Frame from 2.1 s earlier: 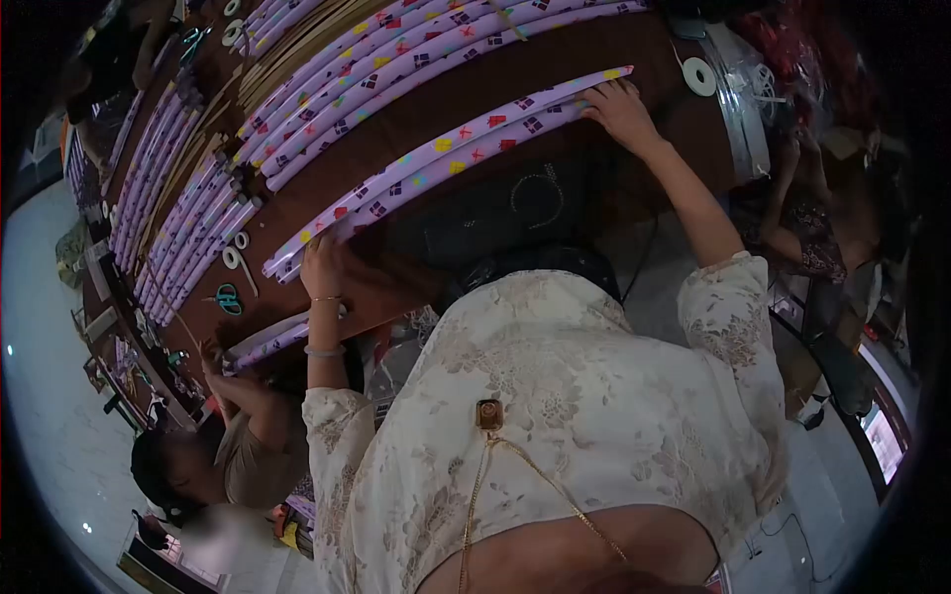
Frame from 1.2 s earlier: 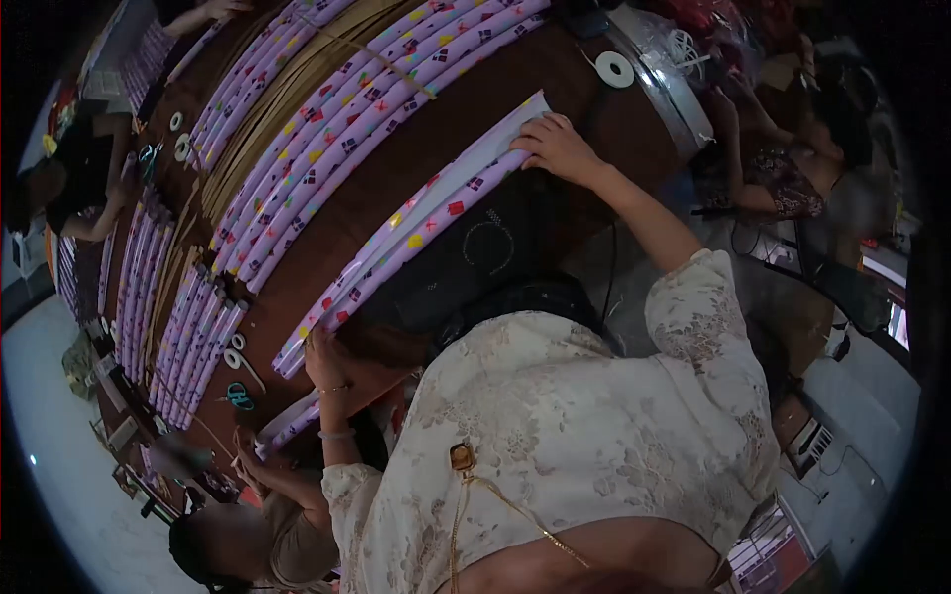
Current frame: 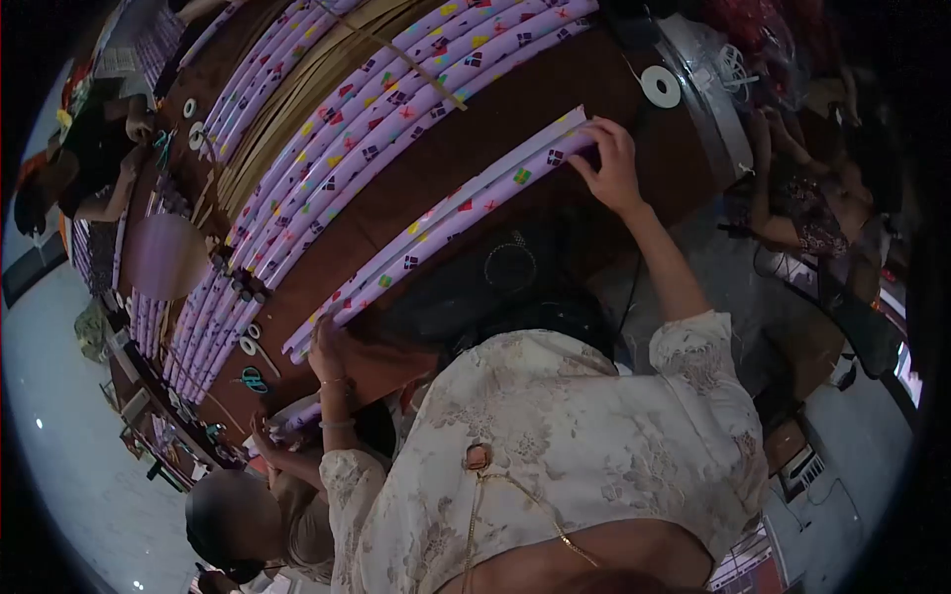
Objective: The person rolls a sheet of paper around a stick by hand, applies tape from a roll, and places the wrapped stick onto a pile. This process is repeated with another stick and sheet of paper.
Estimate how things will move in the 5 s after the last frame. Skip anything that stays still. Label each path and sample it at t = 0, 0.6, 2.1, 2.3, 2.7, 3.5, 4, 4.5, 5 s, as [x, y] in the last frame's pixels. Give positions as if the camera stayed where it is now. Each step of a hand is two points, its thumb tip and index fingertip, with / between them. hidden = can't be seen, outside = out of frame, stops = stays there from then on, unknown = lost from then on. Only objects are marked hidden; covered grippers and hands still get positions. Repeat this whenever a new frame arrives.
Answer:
purple patterned wrapping paper roll: [425, 236] [413, 247] [391, 246] [400, 243] [405, 242] [399, 243] [383, 247] [323, 283] [263, 324]
left hand: [338, 329]/[326, 316] [335, 329]/[328, 313] [341, 307]/[324, 297] [343, 305]/[334, 297] [350, 310]/[342, 301] [338, 313]/[322, 310] [342, 264]/[352, 255] unknown
right hand: [572, 158]/[578, 133] [593, 133]/[598, 127] [526, 166]/[515, 148] [526, 162]/[518, 146] [533, 158]/[524, 141] [531, 162]/[517, 148] [513, 189]/[497, 182] [457, 294]/[451, 286] [428, 283]/[382, 230]

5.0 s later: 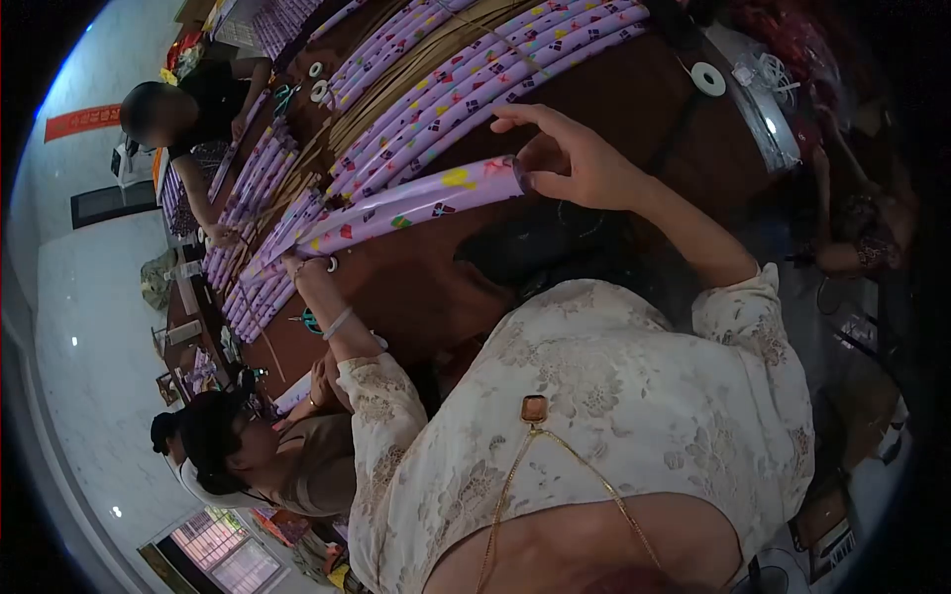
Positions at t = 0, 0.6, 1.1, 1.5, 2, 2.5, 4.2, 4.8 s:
purple patterned wrapping paper roll: [354, 226] [348, 236] [350, 241] [351, 241] [352, 240] [350, 242] [328, 232] [351, 240]
left hand: [302, 233]/[314, 228] [302, 246]/[315, 238] [312, 262]/[321, 250] [274, 238]/[290, 224] [276, 231]/[290, 221] [272, 234]/[288, 224] [285, 239]/[308, 242] [339, 254]/[358, 245]
right hand: [533, 175]/[503, 112] [538, 189]/[502, 196] [543, 222]/[543, 131] [548, 217]/[525, 150] [546, 232]/[538, 141] [543, 227]/[529, 151] [548, 196]/[520, 182] [541, 209]/[536, 124]

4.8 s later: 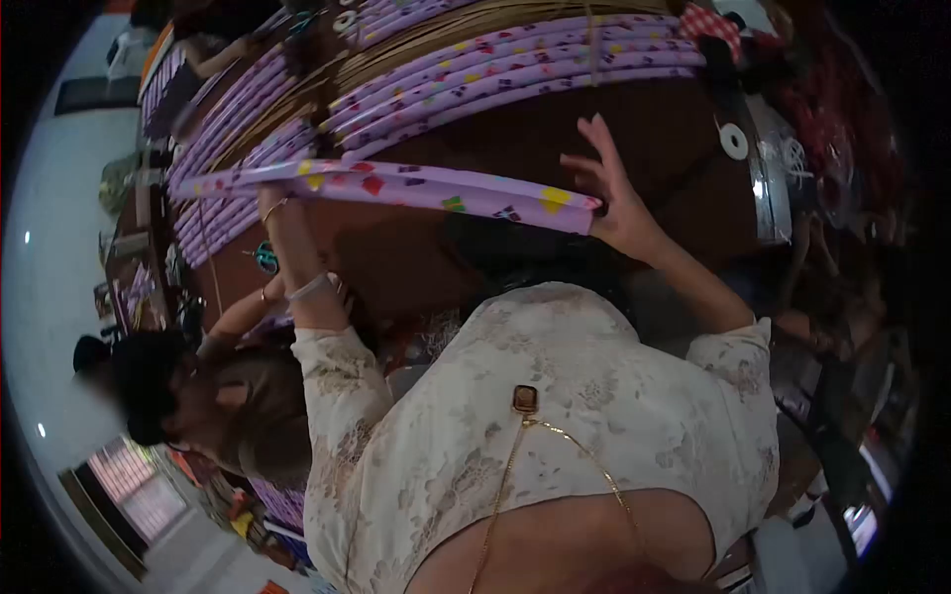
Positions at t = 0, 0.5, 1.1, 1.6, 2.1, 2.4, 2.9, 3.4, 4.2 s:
purple patterned wrapping paper roll: [351, 180] [351, 175] [359, 180] [361, 182] [366, 179] [372, 170] [400, 140] [417, 148] [463, 159]
left hand: [324, 193]/[344, 189] [258, 164]/[277, 158] [299, 194]/[289, 175] [294, 184]/[294, 168] [306, 185]/[287, 158] [310, 178]/[298, 161] [323, 148]/[334, 150] [370, 163]/[386, 169] [447, 172]/[433, 151]
right hand: [573, 208]/[593, 126] [583, 201]/[557, 159] [582, 185]/[578, 125] [570, 192]/[557, 157] [568, 197]/[587, 121] [589, 168]/[558, 157] [531, 163]/[536, 138] [509, 169]/[503, 141] [550, 158]/[542, 141]

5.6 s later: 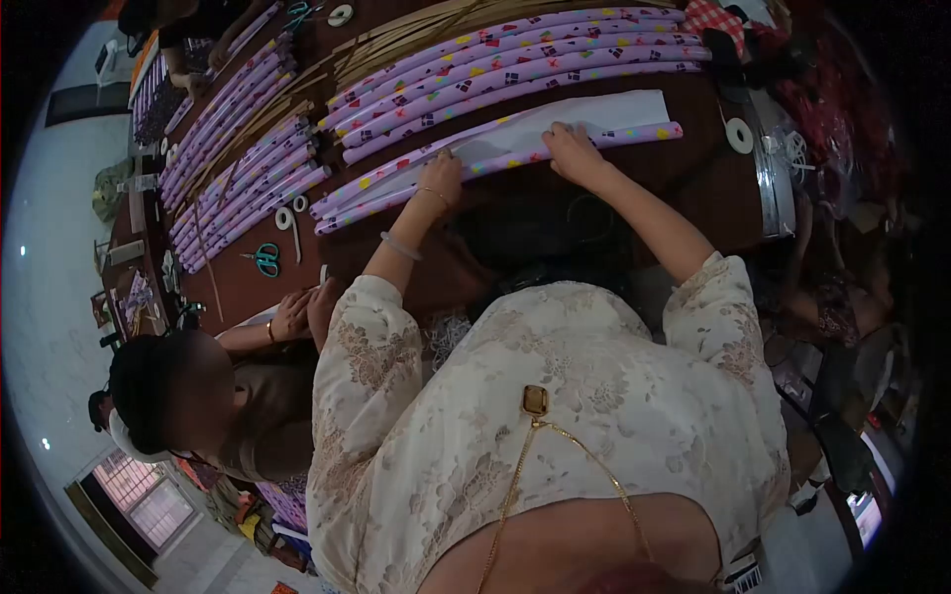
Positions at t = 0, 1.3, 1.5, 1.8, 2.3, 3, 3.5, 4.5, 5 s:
purple patterned wrapping paper roll: [487, 154] [501, 158] [500, 154] [496, 152] [495, 151] [499, 151] [413, 167] [425, 173] [406, 182]
left hand: [457, 178]/[452, 170] [473, 195]/[461, 172] [476, 194]/[462, 167] [476, 188]/[459, 164] [469, 184]/[461, 164] [467, 149]/[472, 152] [360, 151]/[373, 144] [316, 156]/[330, 153] [323, 166]/[339, 158]
right hand: [558, 155]/[552, 140] [567, 167]/[562, 149] [565, 161]/[558, 146] [565, 148]/[559, 133] [563, 153]/[557, 129] [557, 153]/[547, 144] [641, 214]/[654, 200] [617, 212]/[628, 134] [619, 193]/[589, 173]

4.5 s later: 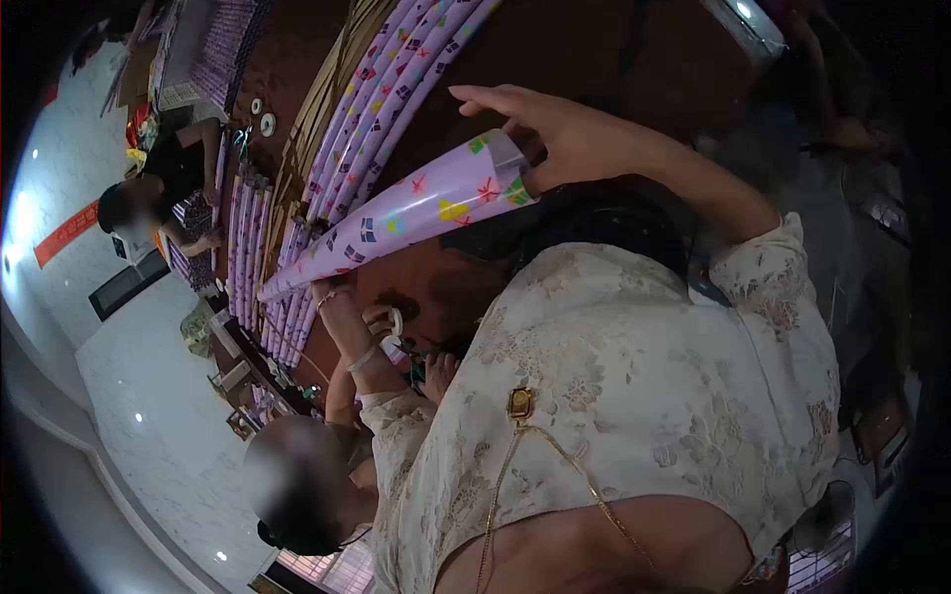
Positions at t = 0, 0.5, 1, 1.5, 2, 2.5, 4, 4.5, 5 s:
purple patterned wrapping paper roll: [371, 232] [356, 253] [364, 261] [357, 257] [351, 244] [360, 200] [411, 182] [421, 168] [459, 128]
left hand: [312, 250]/[323, 240] [310, 264]/[321, 249] [337, 293]/[355, 278] [299, 277]/[312, 257] [314, 252]/[325, 241] [338, 231]/[344, 223] [363, 280]/[360, 290] [373, 266]/[368, 275] [379, 262]/[375, 264]
right hand: [519, 173]/[456, 96] [526, 143]/[493, 140] [527, 191]/[459, 128] [529, 139]/[512, 141] [531, 144]/[500, 87] [529, 144]/[513, 142] [492, 114]/[468, 108] [500, 101]/[479, 95] [521, 98]/[503, 83]

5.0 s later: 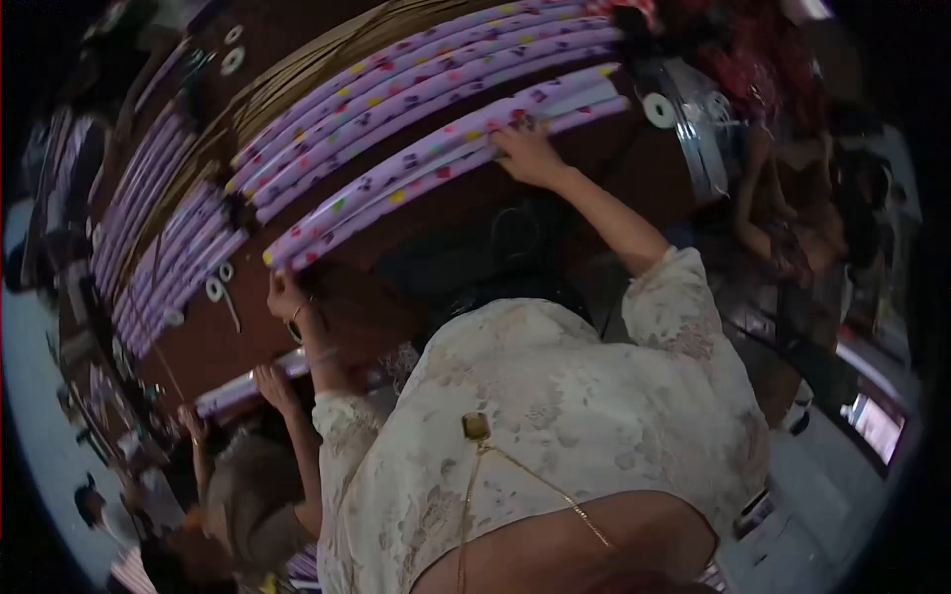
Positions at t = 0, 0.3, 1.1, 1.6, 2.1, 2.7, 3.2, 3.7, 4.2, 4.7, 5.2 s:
purple patterned wrapping paper roll: [431, 162] [442, 154] [410, 185] [433, 170] [450, 164] [446, 178] [447, 178] [454, 176] [457, 172] [445, 192] [444, 196]
left hand: [285, 264]/[278, 265] [283, 264]/[276, 267] [332, 253]/[318, 242] [348, 249]/[335, 226] [344, 254]/[337, 232] [334, 256]/[331, 241] [332, 252]/[329, 237] [338, 266]/[334, 248] [335, 263]/[330, 244] [340, 272]/[330, 256] [334, 270]/[329, 252]
right hand: [502, 160]/[493, 141] [502, 167]/[494, 145] [508, 166]/[500, 147] [513, 167]/[506, 149] [514, 172]/[513, 150] [565, 159]/[560, 139] [577, 148]/[578, 130] [588, 151]/[585, 133] [596, 151]/[589, 133] [600, 146]/[595, 132] [600, 152]/[596, 137]

